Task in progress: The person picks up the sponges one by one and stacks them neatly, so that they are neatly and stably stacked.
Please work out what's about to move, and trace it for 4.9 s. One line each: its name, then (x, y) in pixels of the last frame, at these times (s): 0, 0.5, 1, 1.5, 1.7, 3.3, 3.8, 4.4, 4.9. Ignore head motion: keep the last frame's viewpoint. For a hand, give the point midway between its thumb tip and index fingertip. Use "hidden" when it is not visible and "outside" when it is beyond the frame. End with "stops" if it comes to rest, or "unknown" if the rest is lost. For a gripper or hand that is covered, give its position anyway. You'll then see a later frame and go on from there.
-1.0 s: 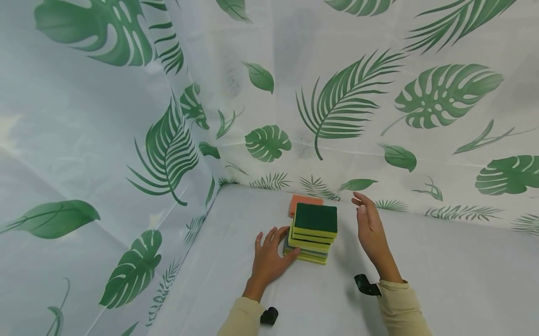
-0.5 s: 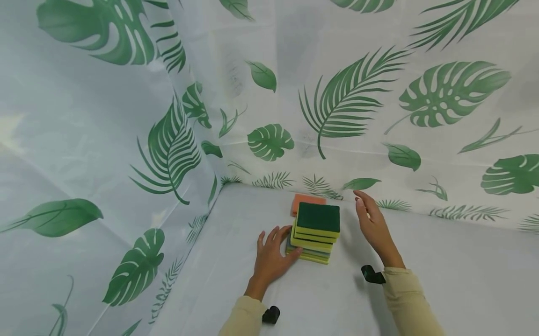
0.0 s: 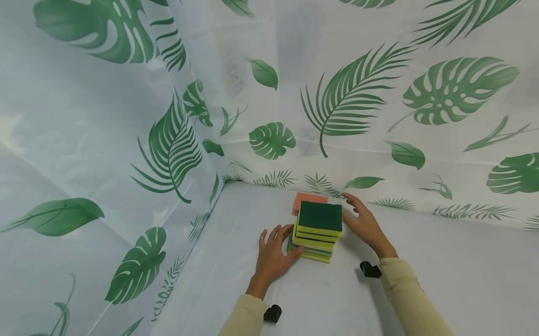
orange sponge: (311, 203) (311, 203) (311, 203) (311, 203) (311, 203) hidden (320, 202) (327, 201) (333, 188)
right hand: (348, 200) (336, 204) stops

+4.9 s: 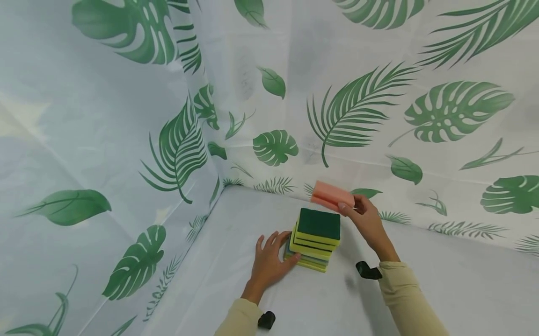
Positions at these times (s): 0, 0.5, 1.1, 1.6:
orange sponge: (333, 197) (331, 198) (327, 212) hidden
right hand: (351, 201) (350, 199) (347, 213) unknown

